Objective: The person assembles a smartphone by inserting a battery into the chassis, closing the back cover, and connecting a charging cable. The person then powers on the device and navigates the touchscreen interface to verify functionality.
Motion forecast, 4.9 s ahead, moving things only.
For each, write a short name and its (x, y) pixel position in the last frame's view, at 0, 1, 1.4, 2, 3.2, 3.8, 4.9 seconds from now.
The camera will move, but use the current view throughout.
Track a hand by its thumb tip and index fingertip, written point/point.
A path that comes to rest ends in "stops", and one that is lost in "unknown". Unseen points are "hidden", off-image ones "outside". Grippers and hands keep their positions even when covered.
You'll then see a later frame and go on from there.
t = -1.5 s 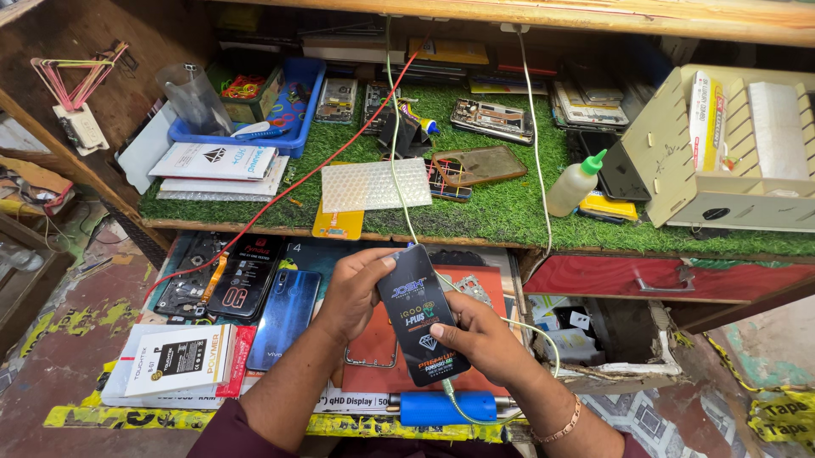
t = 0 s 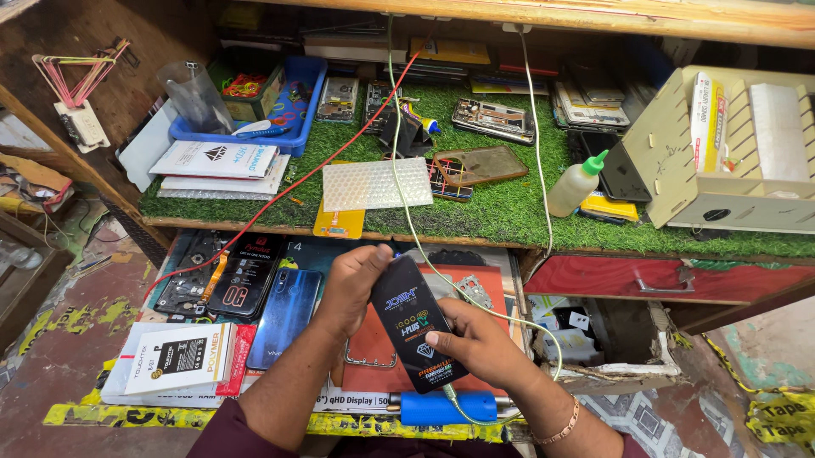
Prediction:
black smartphone with printed screen film: (419, 323) (420, 319) (434, 292) (455, 272) (456, 273) (461, 273) (454, 283)
left hand: (383, 249)/(393, 268) (391, 254)/(399, 266) (428, 283)/(438, 292) (452, 319)/(446, 309) (437, 302)/(444, 295) (426, 288)/(437, 315) (432, 296)/(446, 303)
right hand: (428, 338)/(420, 325) (431, 328)/(422, 314) (446, 306)/(436, 291) (462, 291)/(456, 275) (456, 295)/(453, 275) (462, 292)/(456, 276) (458, 297)/(451, 284)

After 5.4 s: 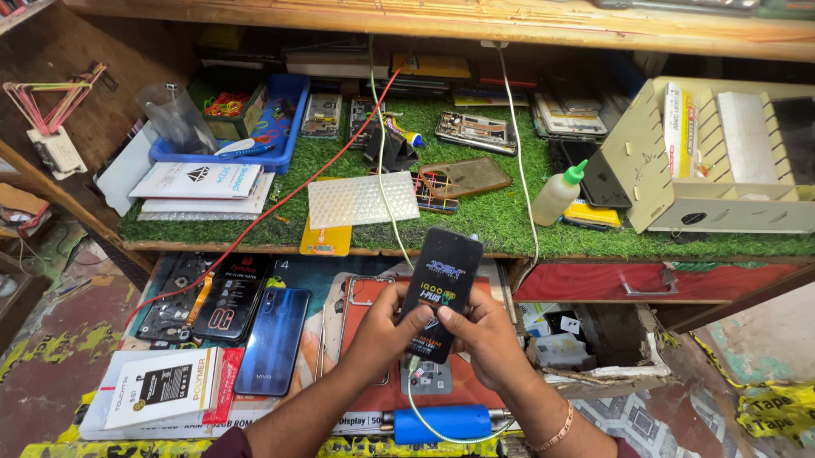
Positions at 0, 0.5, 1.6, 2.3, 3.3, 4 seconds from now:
black smartphone with printed screen film: (438, 295) (434, 296) (426, 306) (425, 306) (425, 306) (415, 302)
left hand: (424, 307)/(423, 302) (423, 306)/(429, 298) (421, 304)/(426, 297) (395, 286)/(420, 298) (418, 310)/(427, 295) (406, 299)/(416, 288)
right hand: (445, 310)/(438, 296) (442, 310)/(434, 298) (430, 324)/(425, 306) (430, 325)/(425, 306) (453, 296)/(430, 306) (423, 342)/(413, 297)

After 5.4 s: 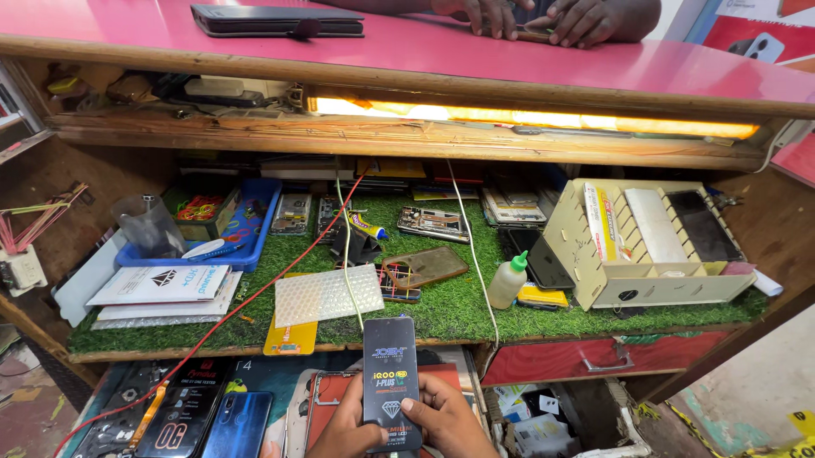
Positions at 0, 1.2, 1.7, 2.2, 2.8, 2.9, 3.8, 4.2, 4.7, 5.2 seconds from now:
black smartphone with printed screen film: (391, 384) (380, 378) (381, 382) (382, 388) (385, 393) (385, 393) (383, 386) (382, 387) (379, 382) (378, 374)
left hand: (380, 433)/(388, 371) (379, 394)/(373, 364) (380, 399)/(377, 365) (381, 403)/(378, 367) (381, 401)/(381, 375) (382, 402)/(381, 375) (382, 395)/(379, 364) (380, 399)/(379, 366) (377, 396)/(375, 361) (372, 393)/(375, 348)
right hand: (407, 402)/(395, 385) (389, 436)/(391, 371) (397, 420)/(390, 385) (398, 422)/(392, 391) (400, 414)/(391, 397) (402, 412)/(392, 399) (461, 375)/(437, 364) (453, 361)/(449, 363) (500, 346)/(456, 332) (446, 357)/(433, 346)

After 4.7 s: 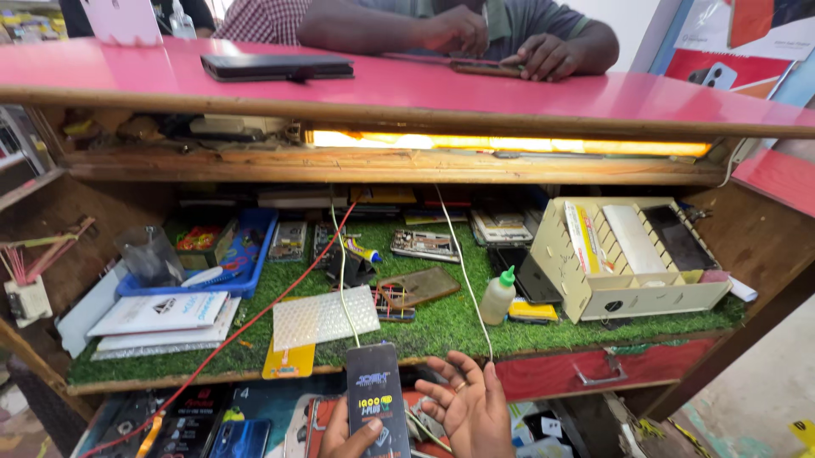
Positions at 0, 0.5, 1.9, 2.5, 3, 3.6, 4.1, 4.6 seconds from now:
black smartphone with printed screen film: (377, 407) (376, 399) (370, 417) (389, 398) (385, 417) (383, 424) stops
left hand: (375, 420)/(373, 385) (370, 417)/(373, 373) (352, 391)/(390, 385) (352, 385)/(408, 392) (350, 404)/(405, 412) (349, 410)/(403, 416) (349, 412)/(404, 416) unknown
right hand: (492, 364)/(450, 353) (442, 379)/(430, 369) (402, 427)/(405, 394) (415, 353)/(411, 328) (407, 365)/(400, 352) (412, 368)/(404, 359) (411, 368)/(403, 358) (421, 361)/(400, 358)

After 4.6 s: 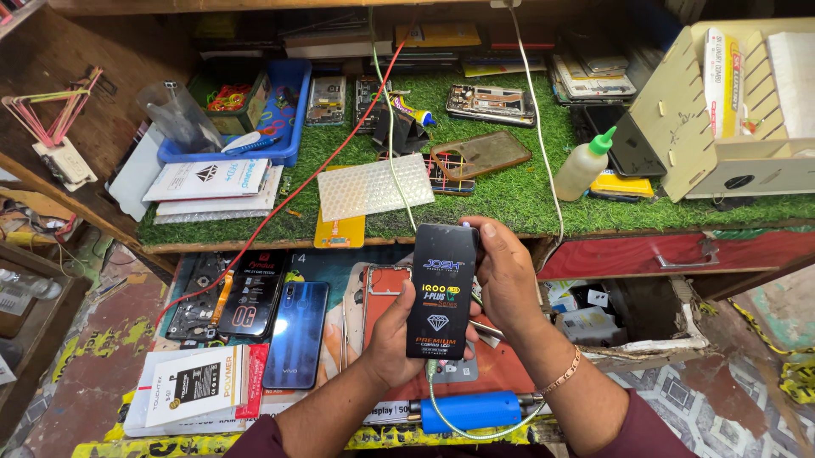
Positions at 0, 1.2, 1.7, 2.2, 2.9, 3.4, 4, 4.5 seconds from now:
black smartphone with printed screen film: (441, 291) (441, 299) (436, 293) (435, 290) (439, 292) (439, 293) (437, 291) (426, 283)
right hand: (490, 228)/(464, 224) (475, 241)/(451, 224) (470, 245)/(454, 221) (460, 251)/(452, 218) (463, 264)/(482, 208) (463, 266)/(466, 224) (458, 267)/(463, 219) (433, 307)/(458, 214)

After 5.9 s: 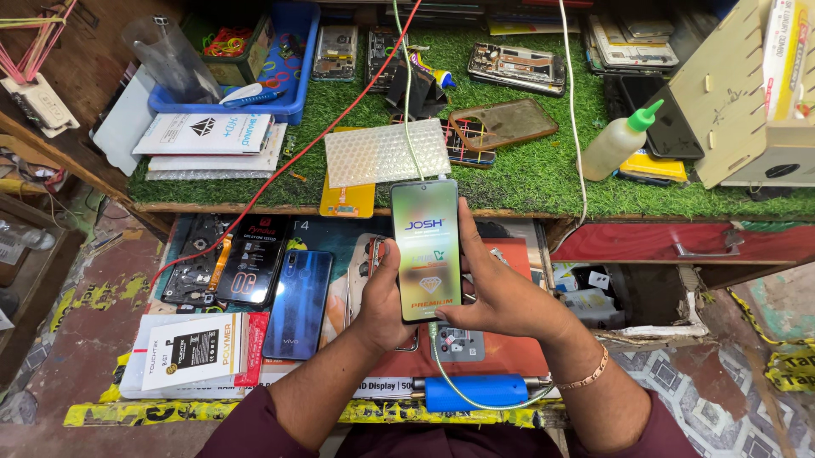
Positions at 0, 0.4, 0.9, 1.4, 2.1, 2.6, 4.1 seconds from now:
left hand: (386, 238)/(450, 235) (384, 240)/(445, 233) (384, 240)/(445, 233) (385, 239)/(444, 233) (383, 239)/(445, 235) (381, 239)/(453, 246) (372, 237)/(433, 226)
right hand: (440, 313)/(462, 197) (434, 315)/(463, 195) (435, 313)/(462, 195) (435, 313)/(462, 195) (434, 313)/(460, 196) (458, 253)/(452, 212) (419, 306)/(443, 206)

